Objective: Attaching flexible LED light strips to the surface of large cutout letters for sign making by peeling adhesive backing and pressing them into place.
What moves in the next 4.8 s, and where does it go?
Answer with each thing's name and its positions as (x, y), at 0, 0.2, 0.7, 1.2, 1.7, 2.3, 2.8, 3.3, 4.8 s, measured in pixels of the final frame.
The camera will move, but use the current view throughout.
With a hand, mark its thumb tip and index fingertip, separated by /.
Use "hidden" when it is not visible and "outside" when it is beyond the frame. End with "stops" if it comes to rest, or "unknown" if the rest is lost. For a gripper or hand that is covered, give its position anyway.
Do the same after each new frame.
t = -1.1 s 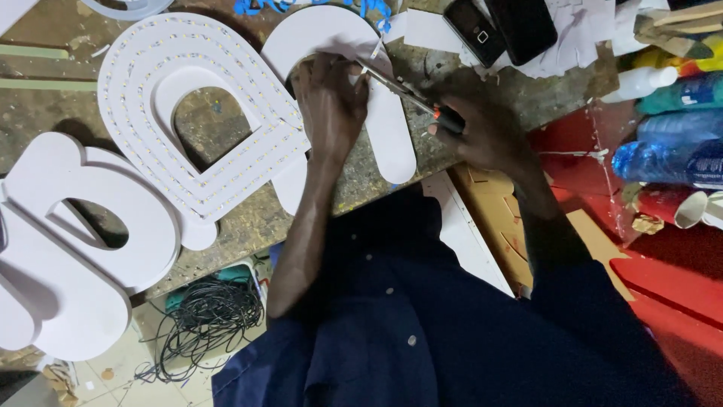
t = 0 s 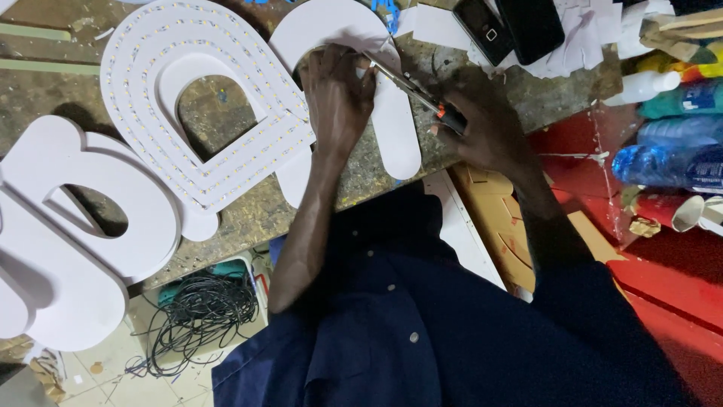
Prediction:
right hand: (432, 129)/(428, 81) (431, 130)/(437, 98) (433, 129)/(429, 84) (429, 127)/(436, 99) (431, 128)/(430, 94) (434, 123)/(448, 80) (435, 125)/(427, 87) (435, 124)/(420, 97) (428, 128)/(436, 120)

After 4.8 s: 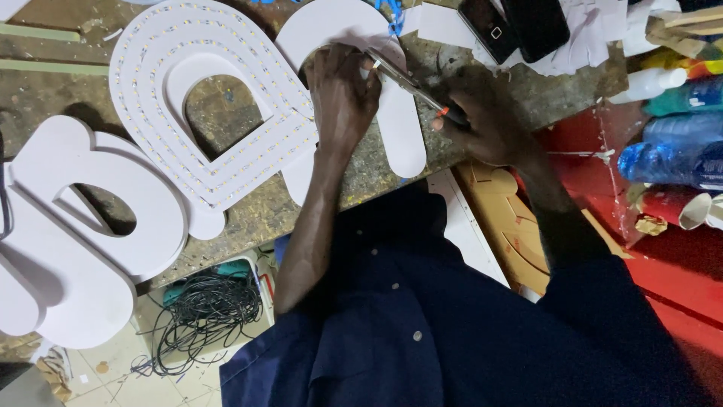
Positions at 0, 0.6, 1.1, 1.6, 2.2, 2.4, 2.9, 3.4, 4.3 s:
scissors with black and orange handles: (423, 94) (432, 90) (449, 73) (429, 71) (434, 60) (401, 95) (389, 92) (365, 177) outside
white letter P with LED strips: (254, 155) (254, 155) (252, 159) (254, 155) (162, 122) outside outside stops
LED strip with tangled blue backing: (391, 10) (391, 10) (391, 10) (391, 10) (391, 10) (391, 10) (391, 10) outside outside
left hand: (375, 72)/(367, 62) (368, 79)/(367, 70) (367, 65)/(375, 52) (395, 76)/(360, 29) (316, 90)/(324, 10) outside outside (229, 69)/(256, 51) outside
right hand: (434, 126)/(442, 119) (443, 122)/(447, 107) (460, 110)/(453, 68) (443, 119)/(452, 75) (434, 100)/(465, 48) (404, 131)/(437, 74) (400, 130)/(430, 76) (406, 201)/(381, 131) outside

